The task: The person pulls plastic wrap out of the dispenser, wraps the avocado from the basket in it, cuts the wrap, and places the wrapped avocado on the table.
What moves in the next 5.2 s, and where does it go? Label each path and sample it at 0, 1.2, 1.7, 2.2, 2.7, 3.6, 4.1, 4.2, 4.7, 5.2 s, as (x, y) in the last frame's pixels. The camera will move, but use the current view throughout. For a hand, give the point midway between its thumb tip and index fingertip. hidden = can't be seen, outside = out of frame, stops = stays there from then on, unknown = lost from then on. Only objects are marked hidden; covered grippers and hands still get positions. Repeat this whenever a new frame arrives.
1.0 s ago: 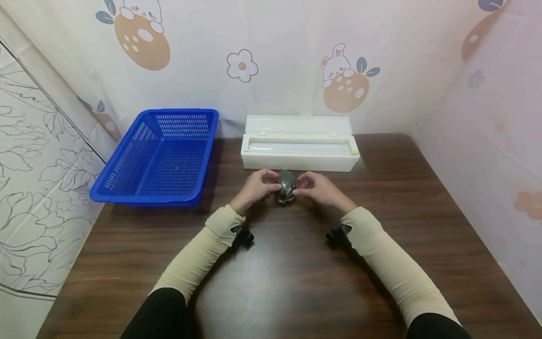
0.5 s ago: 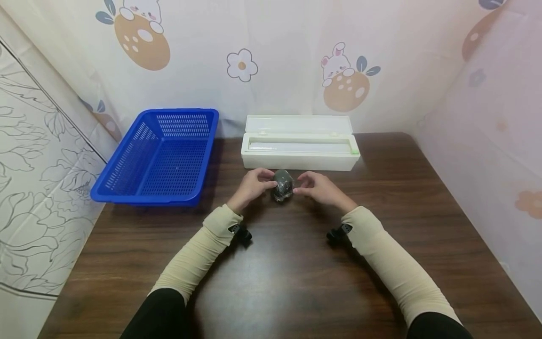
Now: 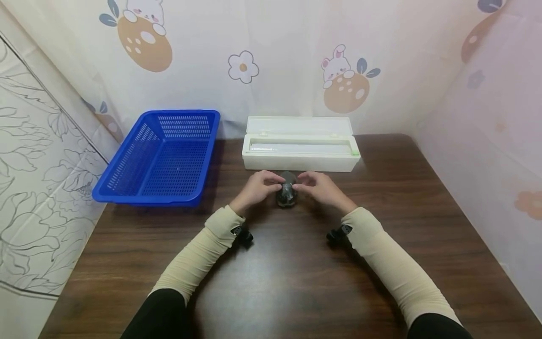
plastic-wrapped avocado: (287, 189) (287, 187) (286, 186) (283, 185) (280, 184) (271, 185) (284, 195) (285, 194) (286, 189) (285, 187)
left hand: (291, 184) (291, 180) (287, 179) (284, 179) (281, 178) (272, 175) (287, 179) (290, 181) (293, 183) (294, 183)

